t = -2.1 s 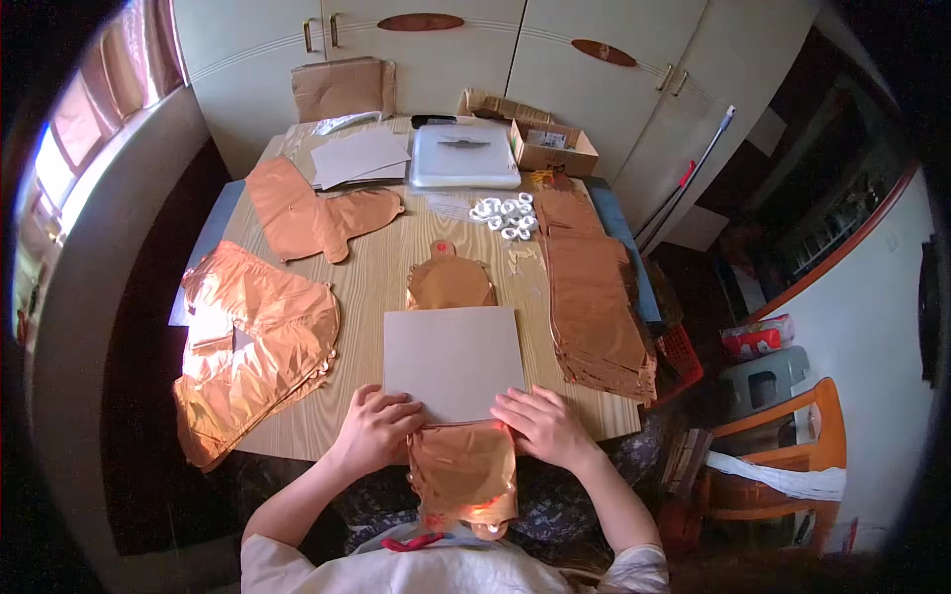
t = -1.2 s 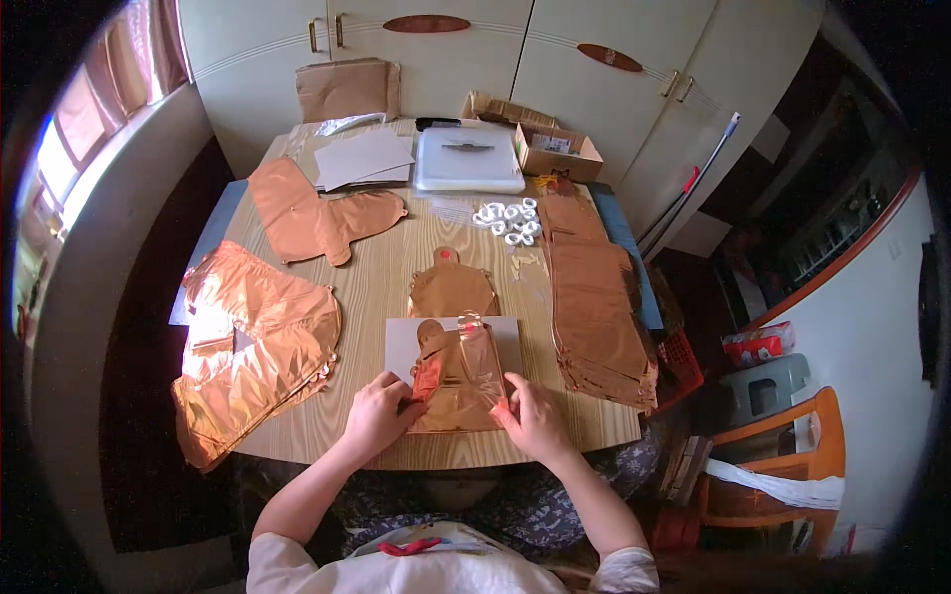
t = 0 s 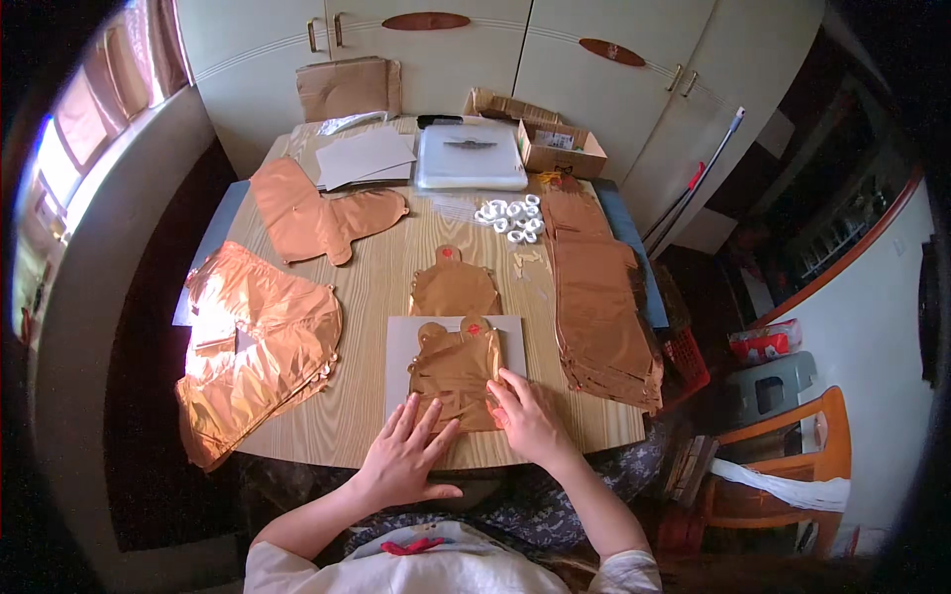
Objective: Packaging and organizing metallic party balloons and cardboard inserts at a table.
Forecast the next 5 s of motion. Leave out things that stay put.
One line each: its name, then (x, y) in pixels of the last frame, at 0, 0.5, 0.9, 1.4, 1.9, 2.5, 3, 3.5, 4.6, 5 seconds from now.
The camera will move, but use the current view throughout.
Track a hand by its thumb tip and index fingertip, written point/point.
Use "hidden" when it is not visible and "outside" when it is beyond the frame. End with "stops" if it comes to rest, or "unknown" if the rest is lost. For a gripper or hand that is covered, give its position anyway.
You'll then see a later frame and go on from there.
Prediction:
left hand: (461, 491)/(454, 423) (454, 500)/(455, 440) (451, 494)/(453, 437) (447, 492)/(455, 435) (446, 494)/(455, 436) (448, 495)/(456, 437) (436, 481)/(404, 412) (484, 498)/(458, 421) unknown
right hand: (496, 412)/(493, 385) (497, 425)/(494, 391) (495, 428)/(495, 395) (480, 355)/(493, 328) (463, 399)/(462, 367) (461, 427)/(485, 354) unknown

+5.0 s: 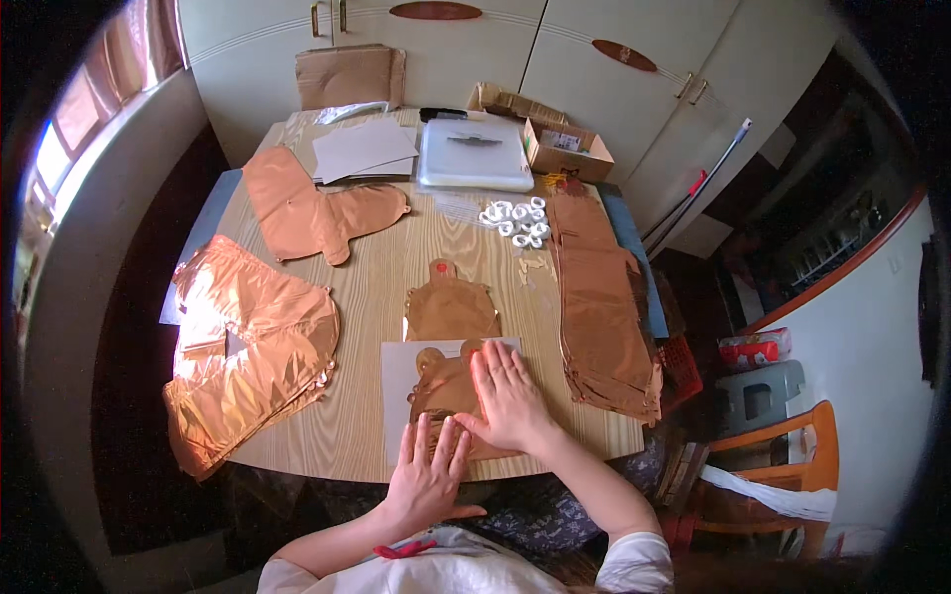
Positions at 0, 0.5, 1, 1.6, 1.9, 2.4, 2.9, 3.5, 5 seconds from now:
copper foil letter balloon bundle: (452, 382) (456, 386) (460, 391) (459, 365) (458, 352) (456, 349) (456, 349) (452, 337) (456, 335)
FALL printed cardboard insert: (453, 398) (460, 395) (492, 305) (562, 283) (515, 401) (461, 460) (467, 451) (467, 440) (467, 437)
right hand: (458, 414)/(480, 351) (501, 344)/(517, 331) (564, 274)/(564, 263) (646, 286)/(642, 277) (619, 410)/(615, 407) (528, 512)/(519, 509) (511, 451)/(502, 436) (484, 371)/(482, 348) (414, 372)/(412, 300)

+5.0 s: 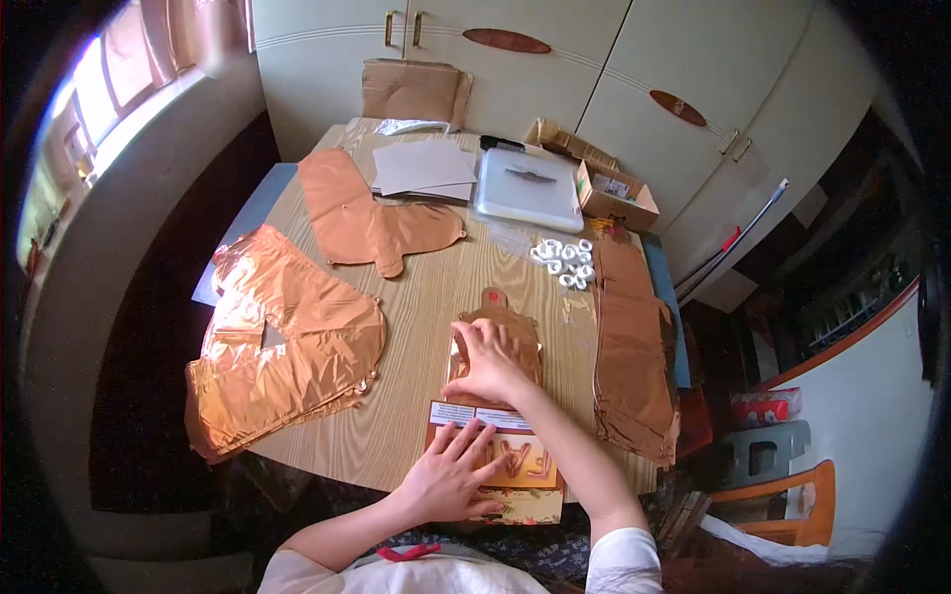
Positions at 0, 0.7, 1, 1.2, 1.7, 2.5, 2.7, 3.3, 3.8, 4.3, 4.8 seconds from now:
copper foil letter balloon bundle: (496, 364) (489, 366) (493, 367) (494, 364) (493, 358) (495, 352) (493, 353) (500, 422) (502, 349) (499, 349) (489, 426)
right hand: (448, 392)/(457, 324) (487, 351)/(491, 329) (523, 393)/(523, 371) (522, 392)/(519, 367) (519, 379)/(521, 346) (517, 371)/(527, 353) (516, 372)/(524, 355) (525, 415)/(524, 404) (516, 384)/(527, 371) (520, 383)/(522, 378) (517, 407)/(509, 402)

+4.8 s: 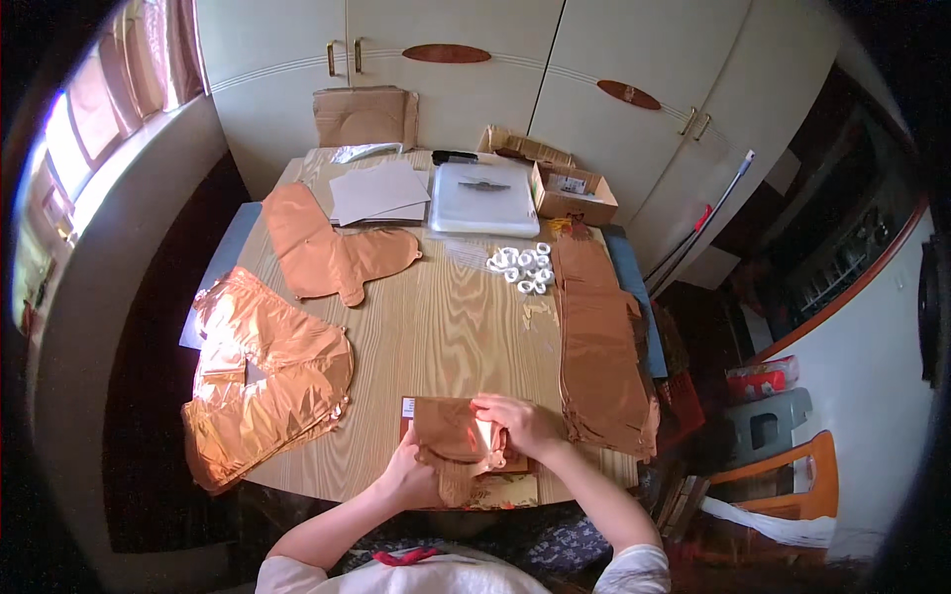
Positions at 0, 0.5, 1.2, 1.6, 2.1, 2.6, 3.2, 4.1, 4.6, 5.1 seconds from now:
left hand: (467, 487)/(479, 454) (469, 487)/(475, 450) (425, 449)/(443, 416) (425, 445)/(441, 420) (422, 461)/(441, 429) (425, 461)/(440, 426) (468, 460)/(463, 409) (434, 456)/(413, 398) (465, 442)/(483, 400) (465, 441)/(484, 403)
right hand: (486, 416)/(479, 412) (487, 427)/(481, 421) (486, 432)/(480, 426) (490, 434)/(484, 428) (490, 435)/(486, 429) (494, 466)/(489, 432) (476, 442)/(477, 406) (465, 466)/(482, 401) (468, 467)/(491, 399) (459, 488)/(472, 442)

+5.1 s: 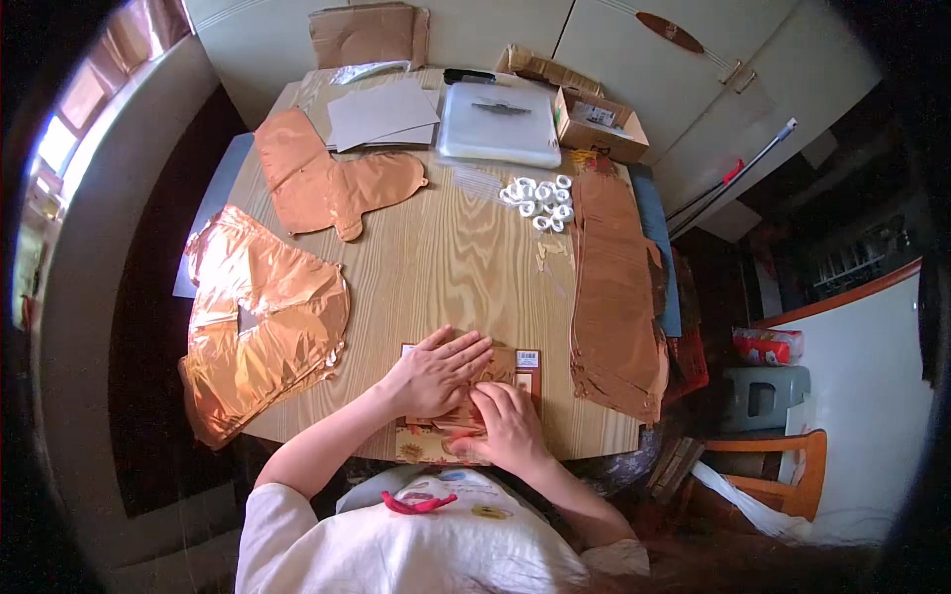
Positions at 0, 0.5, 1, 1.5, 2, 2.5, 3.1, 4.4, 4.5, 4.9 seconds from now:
left hand: (466, 389)/(488, 349) (465, 382)/(487, 348) (466, 383)/(487, 348) (467, 384)/(488, 347) (465, 386)/(487, 347) (473, 413)/(488, 349) (471, 424)/(482, 341) (473, 395)/(475, 341) stops
right hand: (458, 439)/(473, 391) (471, 406)/(472, 400) (467, 409)/(473, 408) (468, 412)/(475, 412) (467, 424)/(480, 425) (459, 469)/(469, 436) (468, 413)/(488, 353) (471, 425)/(487, 354) (470, 427)/(485, 362) (472, 472)/(467, 459)

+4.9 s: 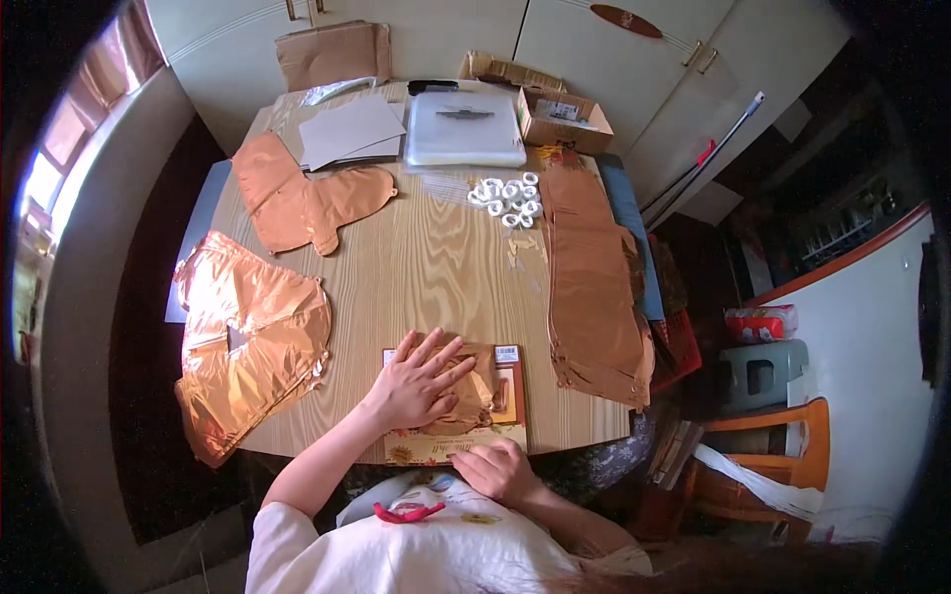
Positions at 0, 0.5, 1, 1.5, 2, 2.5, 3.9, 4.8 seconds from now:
copper foil letter balloon bundle: (447, 389) (451, 392) (454, 395) (447, 395) (450, 392) (450, 393) (439, 417) (323, 389)
FALL printed cardboard insert: (455, 407) (571, 470) (574, 334) (568, 333) (568, 333) (568, 333) (568, 333) (506, 391)
right hand: (464, 471)/(458, 458) (607, 489)/(610, 486) (576, 385)/(576, 377) (446, 395)/(465, 346) (452, 393)/(466, 346) (448, 388)/(438, 349) (460, 407)/(462, 354) (526, 439)/(519, 433)

